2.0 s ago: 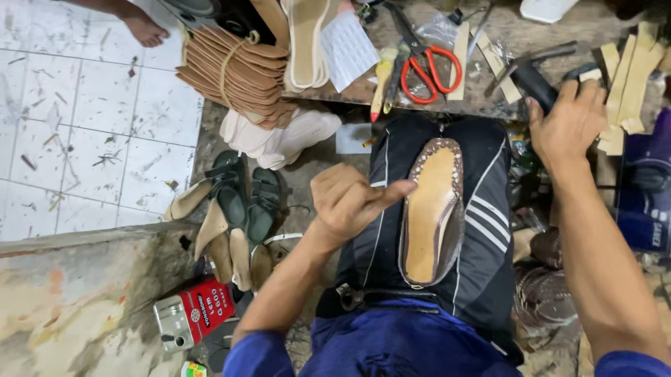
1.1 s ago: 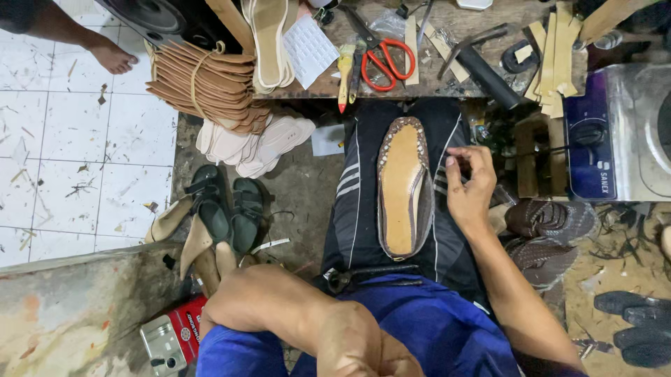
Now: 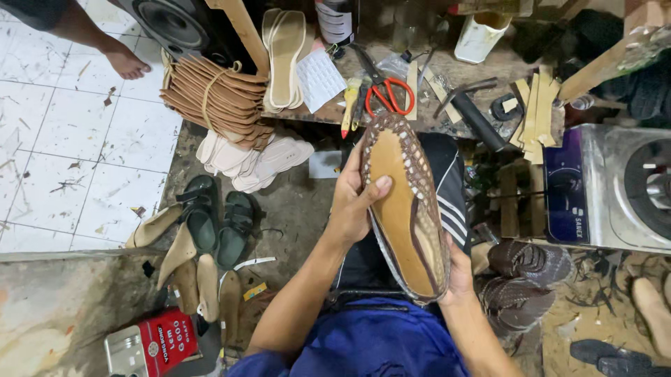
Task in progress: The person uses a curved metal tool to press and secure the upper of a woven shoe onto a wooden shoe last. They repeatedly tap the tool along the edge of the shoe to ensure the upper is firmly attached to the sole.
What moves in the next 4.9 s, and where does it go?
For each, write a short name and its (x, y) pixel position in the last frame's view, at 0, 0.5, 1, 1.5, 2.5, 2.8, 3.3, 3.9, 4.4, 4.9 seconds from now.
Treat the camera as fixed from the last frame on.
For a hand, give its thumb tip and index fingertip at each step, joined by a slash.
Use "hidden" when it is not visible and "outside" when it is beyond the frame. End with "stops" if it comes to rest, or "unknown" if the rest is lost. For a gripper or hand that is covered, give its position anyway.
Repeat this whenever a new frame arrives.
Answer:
brown woven shoe on wooden last: (405, 207) (395, 171) (381, 188) (381, 202) (385, 203) (393, 133) (397, 130) (402, 137) (384, 156) (380, 208)
black metal pincers: (359, 302) (359, 302) (359, 302) (359, 302) (359, 302) (326, 293) (430, 226) (427, 187) (382, 281) (395, 276)
left hand: (384, 178)/(371, 134) (384, 217)/(385, 172) (363, 229)/(367, 183) (364, 227)/(371, 193) (395, 195)/(392, 140) (401, 162)/(399, 101) (405, 162)/(413, 112) (398, 161)/(418, 116) (382, 178)/(379, 109) (384, 234)/(359, 162)
right hand: (445, 230)/(427, 213) (386, 247)/(415, 207) (393, 228)/(430, 182) (396, 286)/(404, 236) (374, 269)/(383, 261) (341, 311)/(339, 281) (407, 248)/(416, 239) (412, 192)/(423, 177) (379, 276)/(380, 263) (400, 239)/(408, 213)

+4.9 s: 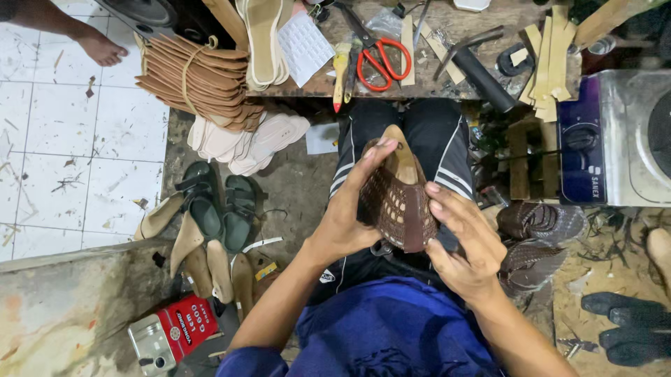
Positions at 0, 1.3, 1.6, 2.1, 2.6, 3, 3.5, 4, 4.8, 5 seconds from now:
brown woven shoe on wooden last: (399, 194) (403, 193) (395, 186) (407, 181) (409, 172) (408, 177) (428, 139) (397, 183) (392, 165) (392, 157)
left hand: (407, 222)/(376, 149) (417, 161)/(418, 115) (409, 144)/(410, 107) (419, 147)/(418, 116) (418, 149)/(418, 116) (419, 148)/(420, 119) (434, 165)/(420, 94) (413, 221)/(366, 145) (339, 154)/(349, 151) (336, 147)/(349, 145)
right hand: (425, 227)/(434, 200) (434, 143)/(429, 121) (436, 111)/(416, 107) (421, 118)/(409, 119) (415, 133)/(410, 134) (420, 136)/(415, 125) (438, 169)/(450, 105) (409, 198)/(421, 166) (433, 181)/(414, 147) (439, 169)/(414, 132)

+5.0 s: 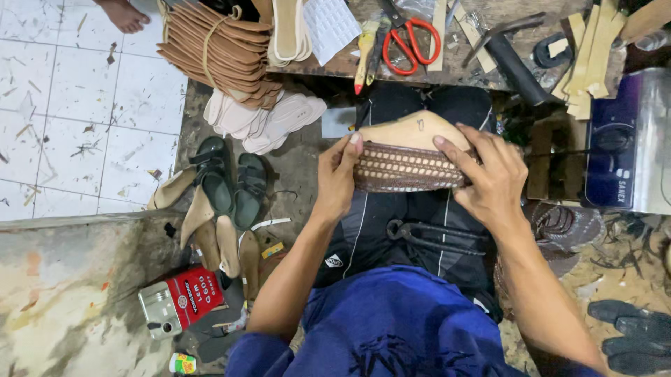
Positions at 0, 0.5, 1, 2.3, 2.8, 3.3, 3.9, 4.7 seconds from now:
brown woven shoe on wooden last: (411, 155) (437, 130) (441, 127) (435, 133) (433, 138) (435, 138) (440, 131) (446, 125)
black metal pincers: (430, 236) (409, 234) (460, 200) (469, 163) (420, 184) (417, 185) (431, 172) (443, 159)
left hand: (354, 140)/(368, 138) (398, 157)/(400, 121) (423, 145)/(426, 111) (393, 161)/(395, 134) (394, 171)/(401, 148) (393, 172)/(403, 144) (406, 158)/(412, 127) (425, 146)/(439, 107)
right hand: (459, 171)/(437, 132) (417, 252)/(420, 230) (439, 197)/(450, 195) (454, 169)/(458, 175) (409, 203)/(418, 196) (409, 198)/(426, 195) (432, 193)/(443, 189) (454, 188)/(462, 180)

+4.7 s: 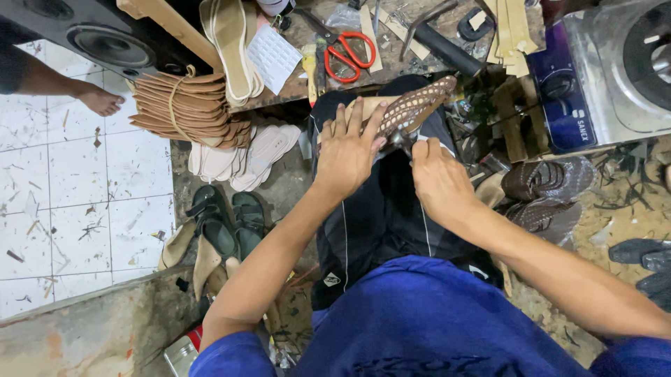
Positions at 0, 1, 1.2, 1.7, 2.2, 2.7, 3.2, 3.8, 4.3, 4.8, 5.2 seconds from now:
brown woven shoe on wooden last: (393, 115) (390, 112) (389, 110) (389, 116) (397, 107) (391, 111) (388, 112) (376, 106) (373, 109) stops
curved metal hammer with black handle: (442, 48) (442, 48) (442, 48) (442, 48) (436, 31) (482, 119) (442, 135) (386, 135) (404, 151) (402, 146) (417, 112)
black metal pincers: (407, 147) (417, 141) (423, 136) (430, 248) stops
left hand: (382, 139)/(382, 101) (397, 121)/(398, 90) (401, 118)/(402, 87) (402, 116)/(400, 94) (390, 137)/(384, 87) (382, 123)/(380, 97) (383, 123)/(372, 101) (339, 129)/(328, 105) (335, 132)/(325, 108) stops
right hand: (420, 169)/(423, 159) (439, 152)/(439, 141) (432, 155)/(438, 145) (447, 154)/(444, 151) (437, 50)/(453, 29) (442, 120)/(449, 110) (414, 137)/(419, 125) (385, 150)/(387, 140) (372, 154)/(377, 143) (389, 153)/(392, 150) (404, 133)/(409, 138)

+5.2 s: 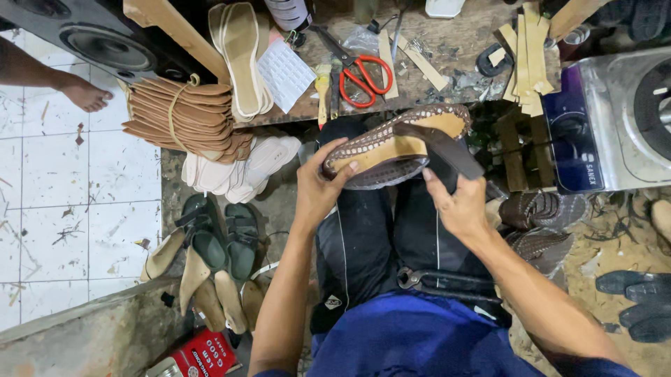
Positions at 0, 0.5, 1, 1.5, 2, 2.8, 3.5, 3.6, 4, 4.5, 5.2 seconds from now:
brown woven shoe on wooden last: (394, 147) (390, 144) (399, 165) (388, 157) (409, 127) (394, 152) (391, 150) (390, 150) (393, 148) (387, 150) (393, 146)
curved metal hammer with black handle: (443, 154) (475, 133) (458, 74) (461, 87) stops
black metal pincers: (438, 285) (438, 285) (438, 285) (438, 285) (438, 285) (435, 213) (412, 185) (411, 184) (407, 178) (419, 165) (417, 165)
left hand: (356, 166)/(346, 141) (353, 162)/(343, 137) (367, 203)/(337, 169) (368, 193)/(320, 150) (386, 182)/(374, 138) (384, 174)/(382, 144) (381, 179)/(384, 151) (380, 178)/(384, 152) (382, 176)/(384, 146) (391, 162)/(383, 128) (396, 168)/(385, 128)
right hand: (429, 174)/(433, 179) (463, 147)/(462, 160) (464, 93)/(478, 80) (434, 177)/(419, 128) (411, 249)/(410, 221) (425, 229)/(427, 223) (407, 203)/(421, 193) (405, 201)/(420, 189) (406, 196)/(420, 188) (434, 193)/(436, 180) (431, 189)/(435, 176)

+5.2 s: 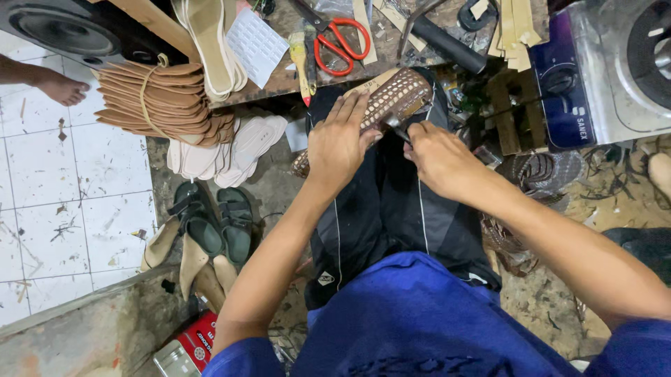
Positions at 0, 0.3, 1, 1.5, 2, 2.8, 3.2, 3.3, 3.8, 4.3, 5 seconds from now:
brown woven shoe on wooden last: (372, 111) (369, 112) (365, 111) (365, 111) (368, 122) (378, 123) (369, 130) (371, 131) (366, 130) (373, 125) (378, 120)
black metal pincers: (402, 131) (400, 134) (402, 120) (419, 136) (431, 162) (383, 183) (369, 175) (367, 177) (357, 178) (357, 177) (374, 163)
left hand: (377, 134)/(363, 92) (376, 132)/(364, 88) (380, 114)/(377, 74) (393, 103)/(382, 69) (365, 116)/(361, 84) (347, 171)/(344, 126) (342, 181)/(340, 141) (342, 182)/(339, 142) (334, 174)/(334, 140) (339, 165)/(339, 133) (347, 162)/(343, 125)
right hand: (414, 154)/(418, 140) (419, 151)/(421, 141) (428, 142)/(428, 128) (428, 156)/(437, 148) (417, 168)/(418, 168) (374, 192)/(360, 190) (361, 195)/(368, 191) (361, 195)/(370, 190) (373, 201)/(371, 190) (375, 197)/(374, 187) (381, 188)/(387, 179)

